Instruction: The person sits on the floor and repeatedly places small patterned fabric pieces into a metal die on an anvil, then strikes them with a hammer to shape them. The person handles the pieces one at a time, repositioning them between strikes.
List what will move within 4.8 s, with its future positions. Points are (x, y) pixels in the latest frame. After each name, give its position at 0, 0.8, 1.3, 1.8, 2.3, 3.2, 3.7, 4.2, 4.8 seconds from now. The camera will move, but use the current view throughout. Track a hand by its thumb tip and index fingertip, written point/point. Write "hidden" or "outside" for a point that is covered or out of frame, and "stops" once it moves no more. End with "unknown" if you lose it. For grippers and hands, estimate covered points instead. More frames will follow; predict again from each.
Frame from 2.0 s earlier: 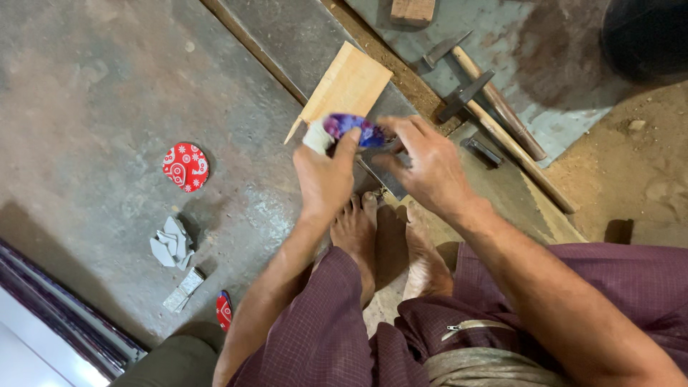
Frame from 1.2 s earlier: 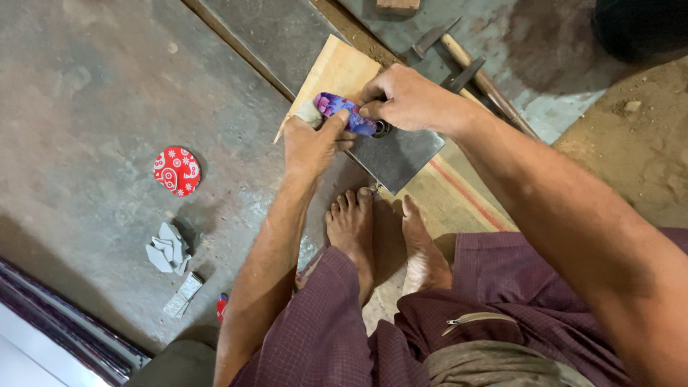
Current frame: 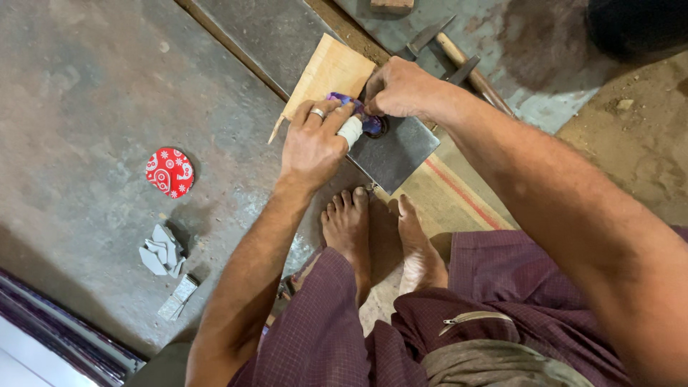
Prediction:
purple patterned oval piece: (358, 113) (358, 119) (366, 126) (362, 110) hidden hidden hidden (364, 114) (366, 123)
long wooden-handled metal hammer: (464, 82) (464, 82) (464, 82) (464, 82) (464, 82) (464, 82) (464, 82) (464, 82) (476, 104)
dark metal punch: (477, 135) (477, 135) (477, 135) (477, 135) (477, 135) (469, 97) (349, 103) (354, 106) (353, 111)
left hand: (350, 131)/(353, 115) (349, 139)/(354, 126) (352, 104)/(356, 97) (367, 74)/(363, 59) (471, 115)/(478, 98) (464, 91)/(460, 75) (403, 69)/(400, 53) (364, 109)/(365, 96) (363, 111)/(363, 97)
right hand: (371, 111)/(369, 105) (371, 118)/(371, 111) (370, 111)/(367, 103) (441, 104)/(452, 98) (466, 133)/(480, 102) (448, 103)/(456, 74) (356, 114)/(361, 83) (503, 95)/(533, 67) (491, 138)/(507, 123)

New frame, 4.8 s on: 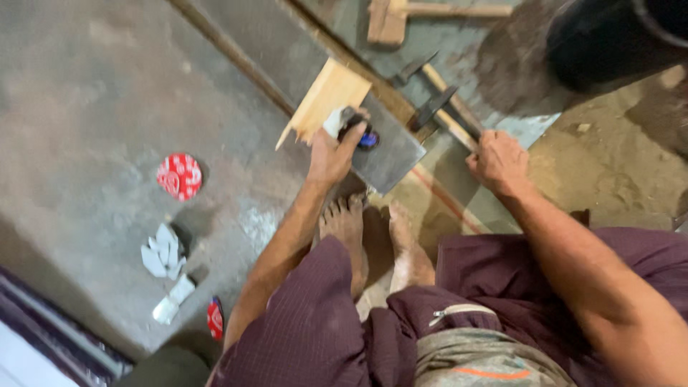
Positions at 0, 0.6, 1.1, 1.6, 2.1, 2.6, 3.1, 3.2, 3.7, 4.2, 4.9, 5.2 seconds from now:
purple patterned oval piece: (363, 137) (348, 127) (342, 121) (343, 120) (342, 118) (342, 119) (344, 125) (358, 130) (413, 111) (486, 47) (457, 55) (493, 13)
long wooden-handled metal hammer: (460, 131) (459, 150) (432, 144) (434, 147) (428, 148) (422, 151) (430, 154) (453, 133) (477, 134) (571, 69) (554, 80) (570, 101)
dark metal punch: (353, 125) (368, 129) (369, 135) (374, 133) (371, 130) (368, 131) (377, 137) (372, 129) (398, 80) (472, 16) (463, 13) (459, 12)
left hand: (361, 127)/(361, 115) (372, 138)/(372, 123) (378, 139)/(374, 125) (378, 139)/(375, 122) (376, 137)/(374, 123) (374, 137)/(372, 122) (373, 144)/(373, 127) (374, 132)/(373, 120) (406, 88)/(406, 82) (483, 20)/(485, 20) (445, 47)/(449, 43) (487, 5)/(477, 11)
right hand: (471, 157)/(485, 145) (474, 185)/(492, 191) (463, 181)/(478, 180) (490, 178)/(492, 195) (464, 174)/(477, 183) (450, 190)/(470, 188) (459, 180)/(473, 183) (468, 179)/(485, 185) (494, 163)/(514, 162) (578, 102)/(595, 104) (541, 89)/(551, 80) (499, 42)/outside

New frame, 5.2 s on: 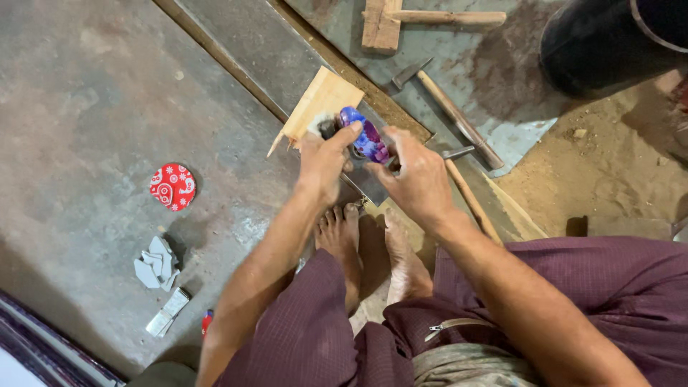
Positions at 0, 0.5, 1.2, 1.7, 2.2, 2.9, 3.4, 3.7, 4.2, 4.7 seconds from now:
purple patterned oval piece: (364, 135) (349, 165) (314, 134) (316, 139) (332, 140) (310, 195) (304, 176) (320, 187) (303, 171) (307, 171)
long wooden-handled metal hammer: (470, 199) (470, 199) (470, 199) (470, 199) (470, 199) (457, 236) (416, 241) (472, 152) (553, 171) (582, 205)
dark metal punch: (330, 130) (339, 181) (267, 141) (287, 125) (311, 124) (321, 188) (339, 183) (325, 174) (333, 177) (337, 179)
left hand: (359, 124)/(352, 128) (342, 174)/(344, 160) (280, 128)/(282, 136) (288, 131)/(287, 116) (317, 127)/(316, 118) (331, 196)/(326, 184) (346, 192)/(336, 174) (336, 182)/(331, 166) (345, 186)/(337, 171) (346, 188)/(339, 174)
right hand: (372, 168)/(387, 127) (369, 171)/(366, 153) (318, 128)/(318, 123) (319, 130)/(314, 131) (324, 122)/(323, 121) (463, 283)/(483, 277) (424, 303)/(441, 290) (486, 280)/(484, 281) (496, 284)/(486, 278) (489, 292)/(483, 277)

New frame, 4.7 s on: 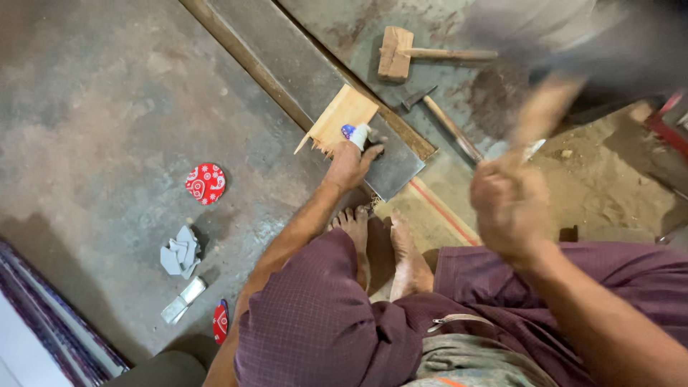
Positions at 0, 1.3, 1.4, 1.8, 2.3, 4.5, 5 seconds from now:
purple patterned oval piece: (350, 132) (370, 149) (370, 149) (354, 132) (368, 148) (248, 215) (248, 215)
long wooden-handled metal hammer: (537, 118) (576, 77) (503, 98) (483, 126) (413, 168) hidden hidden
dark metal punch: (372, 140) (361, 128) (362, 127) (372, 139) (351, 124) (182, 308) (230, 355)
left hand: (378, 146)/(374, 136) (371, 133)/(368, 124) (370, 134)/(369, 125) (377, 149)/(373, 138) (356, 126)/(360, 125) (191, 298)/(189, 299) (241, 349)/(224, 348)
right hand: (482, 172)/(479, 178) (524, 160)/(513, 179) (493, 161)/(491, 179) (469, 169)/(468, 172) (428, 197)/(447, 199) unknown

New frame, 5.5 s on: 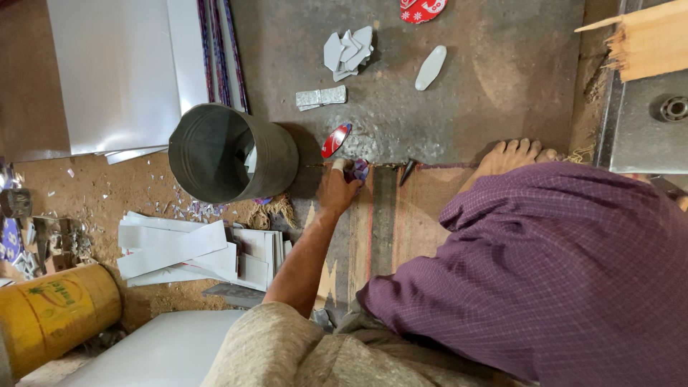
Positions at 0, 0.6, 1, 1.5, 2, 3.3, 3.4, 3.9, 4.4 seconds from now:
purple patterned oval piece: (357, 171) (439, 130) outside outside outside outside outside outside outside
dark metal punch: (348, 173) (412, 127) outside outside (684, 144) outside outside hidden hidden
left hand: (359, 181)/(348, 165) (445, 133)/(438, 126) outside outside outside outside outside outside outside
right hand: (655, 271)/(665, 279) (674, 214)/outside outside outside outside outside outside outside outside

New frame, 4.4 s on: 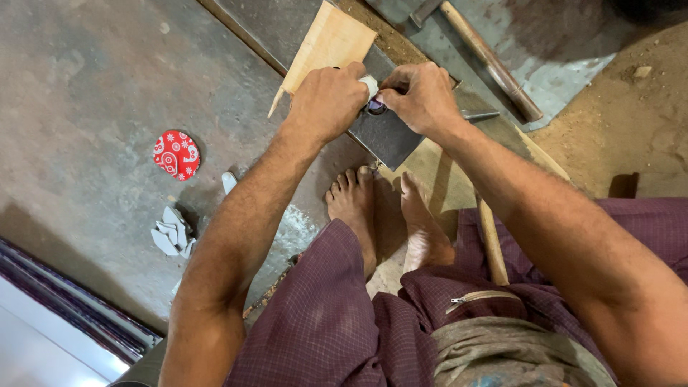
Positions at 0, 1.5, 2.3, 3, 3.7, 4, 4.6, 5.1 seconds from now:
purple patterned oval piece: (374, 103) (372, 104) (326, 99) (325, 99) (326, 99) (329, 98) (333, 98) (338, 99)
long wooden-handled metal hammer: (483, 202) (483, 202) (510, 165) (464, 120) outside (471, 110) (633, 71) outside
dark metal punch: hidden (356, 86) (357, 101) (360, 103) (362, 99) (368, 101) (370, 98) (376, 104)
left hand: (353, 96)/(350, 94) (368, 95)/(368, 81) (371, 109)/(364, 95) (373, 108)/(365, 91) (375, 108)/(369, 96) (379, 106)/(370, 93) (383, 109)/(375, 97) (386, 113)/(377, 99)
right hand: (384, 95)/(383, 87) (387, 91)/(399, 86) (526, 204)/(549, 212) (508, 167)/(535, 172) (625, 181)/(593, 204) (524, 166)/(540, 168) (605, 184)/(614, 193) (623, 171)/(611, 179)

